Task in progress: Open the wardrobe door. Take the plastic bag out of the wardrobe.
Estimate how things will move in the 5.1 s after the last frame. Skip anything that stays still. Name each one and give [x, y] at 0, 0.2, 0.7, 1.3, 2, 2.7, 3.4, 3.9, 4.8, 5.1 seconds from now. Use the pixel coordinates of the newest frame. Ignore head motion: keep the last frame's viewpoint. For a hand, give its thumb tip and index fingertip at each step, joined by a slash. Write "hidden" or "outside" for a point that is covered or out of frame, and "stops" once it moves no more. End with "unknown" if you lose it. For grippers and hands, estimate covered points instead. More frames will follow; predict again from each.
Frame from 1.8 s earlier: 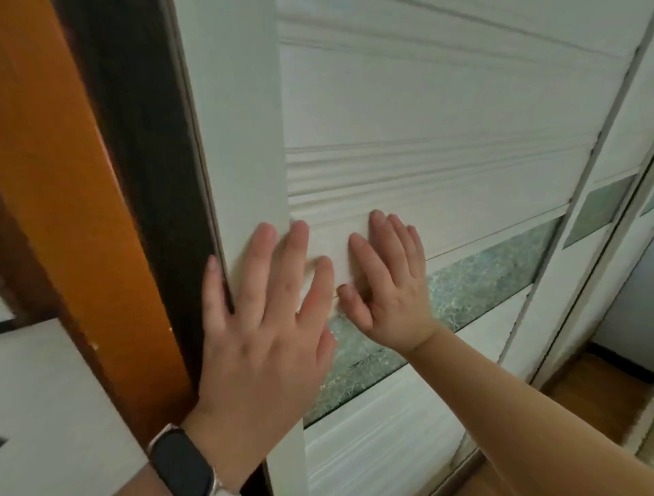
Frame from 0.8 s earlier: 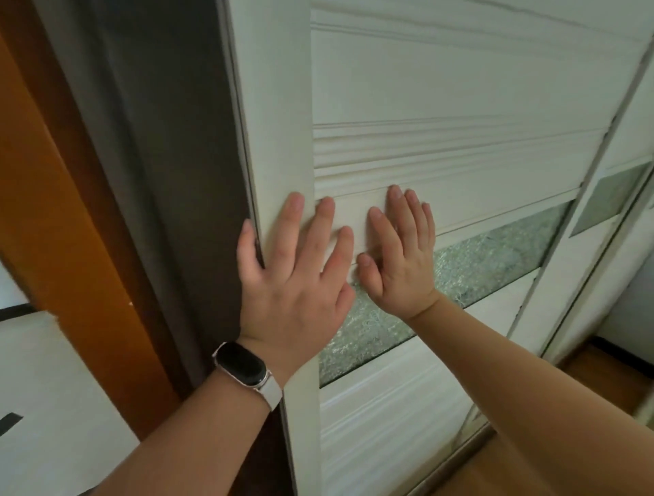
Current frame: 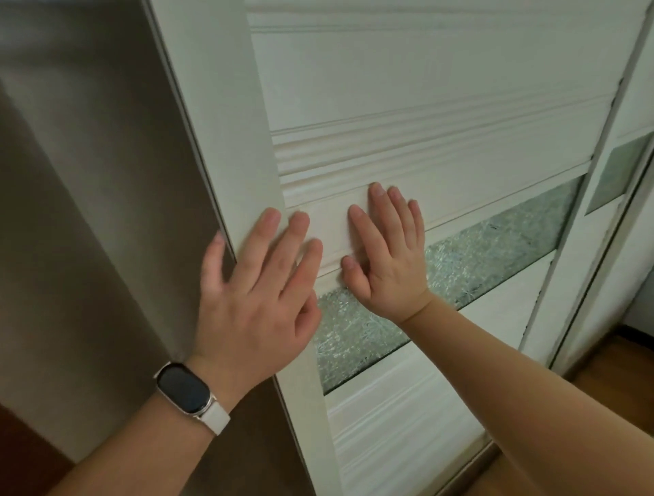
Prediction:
white sliding wardrobe door: [424, 194] [440, 195] [464, 185] [495, 180] [529, 170] [494, 413] stops
left hand: [305, 279]/[308, 236] [334, 268]/[338, 232] [406, 238]/[407, 211] [485, 202]/[480, 183] [537, 182]/[536, 164] [508, 210]/[514, 183] [349, 327]/[347, 308] [348, 359]/[343, 343] [381, 379]/[368, 350] [370, 366]/[369, 355]
right hand: [346, 245]/[353, 197] [373, 237]/[384, 193] [423, 212]/[433, 178] [487, 190]/[497, 158] [537, 173]/[549, 144] [544, 199]/[548, 169] [393, 319]/[395, 300] [382, 347]/[385, 333] [388, 368]/[394, 361] [389, 368]/[396, 359]

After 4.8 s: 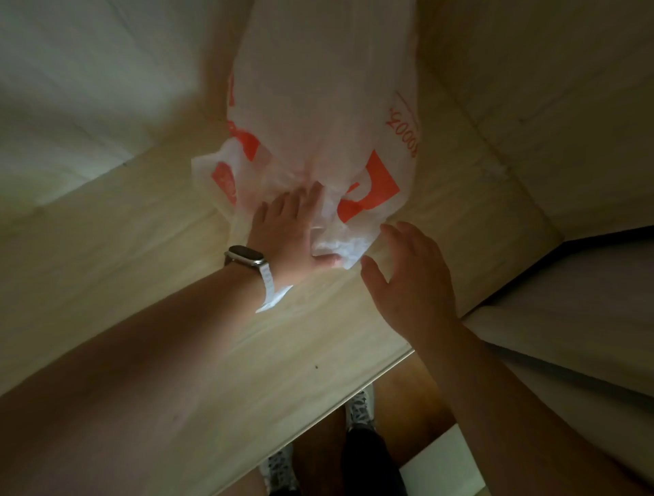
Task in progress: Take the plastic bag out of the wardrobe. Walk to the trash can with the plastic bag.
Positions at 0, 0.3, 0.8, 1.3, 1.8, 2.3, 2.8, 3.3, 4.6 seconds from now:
white plastic bag with red print: [319, 133] [322, 137] [295, 141] [99, 373] hidden hidden hidden hidden hidden
left hand: [342, 259]/[318, 183] [319, 220]/[319, 189] [275, 228]/[261, 214] outside unknown
right hand: [366, 256]/[382, 225] [368, 247]/[386, 217] [364, 252]/[383, 212] [234, 394]/[303, 229] unknown

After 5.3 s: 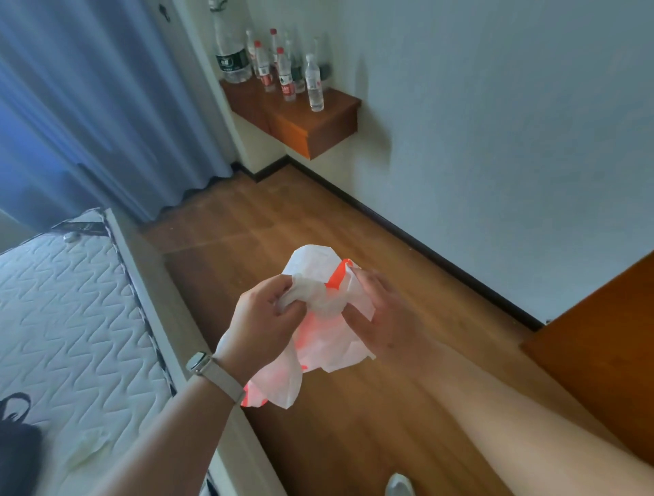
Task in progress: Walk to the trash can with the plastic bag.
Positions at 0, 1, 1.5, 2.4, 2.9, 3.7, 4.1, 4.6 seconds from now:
white plastic bag with red print: [315, 317] [199, 193] [178, 158] [148, 103] [92, 101] [59, 92] [46, 80] [19, 92]
left hand: [294, 301]/[289, 308] [184, 180]/[183, 183] [165, 147]/[166, 146] [136, 97]/[134, 89] [78, 98]/[74, 95] [45, 87]/[45, 86] [29, 70]/[31, 75] [1, 84]/[4, 94]
right hand: [343, 301]/[351, 262] [208, 173]/[216, 157] [186, 140]/[190, 128] [151, 89]/[150, 87] [91, 90]/[91, 85] [58, 84]/[52, 79] [45, 75]/[38, 72] [12, 85]/[3, 85]

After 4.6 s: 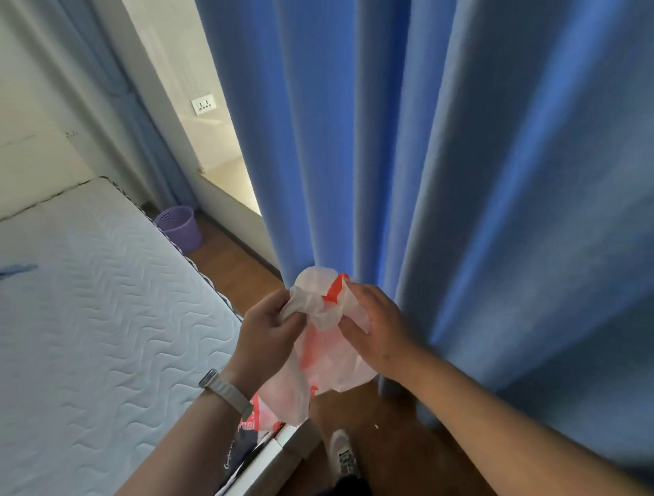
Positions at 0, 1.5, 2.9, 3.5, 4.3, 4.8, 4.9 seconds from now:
white plastic bag with red print: [320, 340] [211, 192] [144, 151] [136, 128] [130, 155] [153, 189] [155, 194]
left hand: [303, 314]/[298, 315] [195, 180]/[197, 179] [134, 139]/[133, 140] [128, 120]/[129, 121] [123, 150]/[123, 151] [145, 182]/[146, 183] [149, 187]/[149, 186]
right hand: [335, 312]/[342, 276] [216, 178]/[209, 166] [151, 145]/[150, 138] [142, 125]/[141, 123] [136, 152]/[137, 149] [153, 183]/[155, 182] [157, 187]/[158, 186]

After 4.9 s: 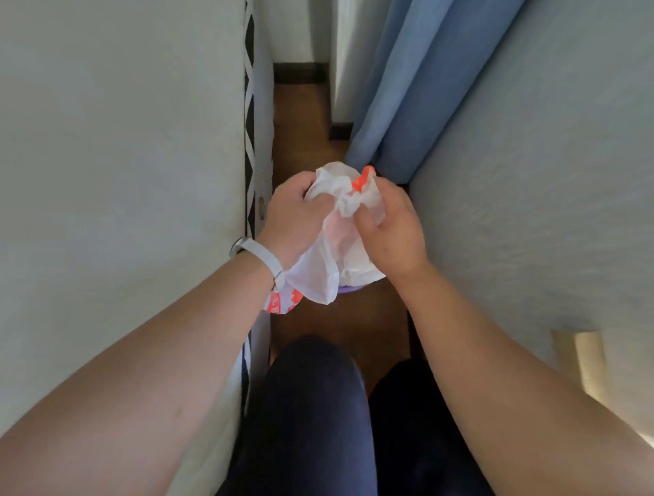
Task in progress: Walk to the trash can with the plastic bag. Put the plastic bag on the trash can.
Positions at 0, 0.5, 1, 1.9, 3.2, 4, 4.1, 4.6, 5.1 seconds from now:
white plastic bag with red print: [332, 235] [335, 256] [346, 249] [337, 252] [349, 247] [341, 255] [340, 254] [340, 252] [353, 262]
left hand: [331, 196]/[330, 205] [337, 217]/[330, 228] [350, 214]/[352, 212] [343, 236]/[339, 224] [336, 215]/[342, 208] [346, 243]/[350, 220] [337, 256]/[349, 231] [318, 241]/[327, 234] [341, 259]/[356, 244]
right hand: [357, 200]/[366, 178] [353, 228]/[363, 208] [364, 235]/[372, 217] [355, 248]/[363, 227] [396, 240]/[394, 231] [347, 259]/[358, 237] [333, 269]/[347, 235] [360, 254]/[361, 253] [402, 277]/[407, 262]

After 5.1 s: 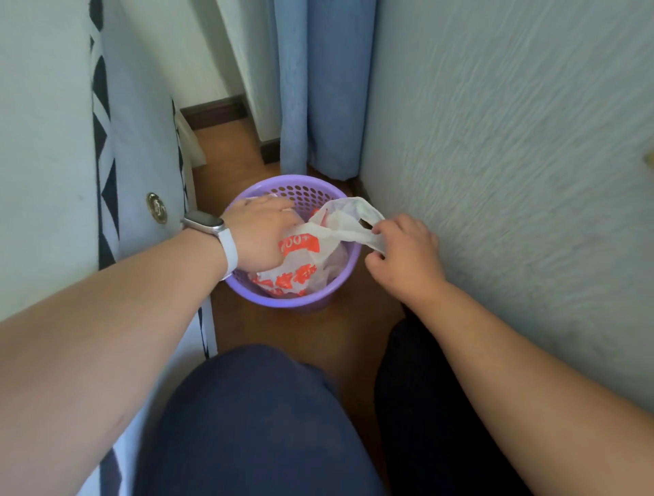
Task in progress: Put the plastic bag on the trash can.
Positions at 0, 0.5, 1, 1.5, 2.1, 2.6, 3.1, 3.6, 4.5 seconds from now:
white plastic bag with red print: [307, 254] [301, 243] [295, 257] [283, 227] [299, 241] [297, 240] [302, 250] [292, 265] [307, 258]
left hand: [287, 252]/[304, 231] [309, 301]/[304, 296] [257, 311]/[249, 296] [252, 234]/[250, 237] [274, 215]/[272, 198] [252, 214]/[255, 198] [254, 222]/[242, 206] [281, 219]/[272, 196] [267, 178]/[267, 185]
right hand: [376, 254]/[375, 235] [343, 277]/[347, 281] [359, 292]/[356, 297] [316, 253]/[316, 245] [325, 226]/[331, 200] [333, 232]/[333, 235] [378, 218]/[381, 214] [313, 229]/[317, 227] [366, 197]/[373, 191]

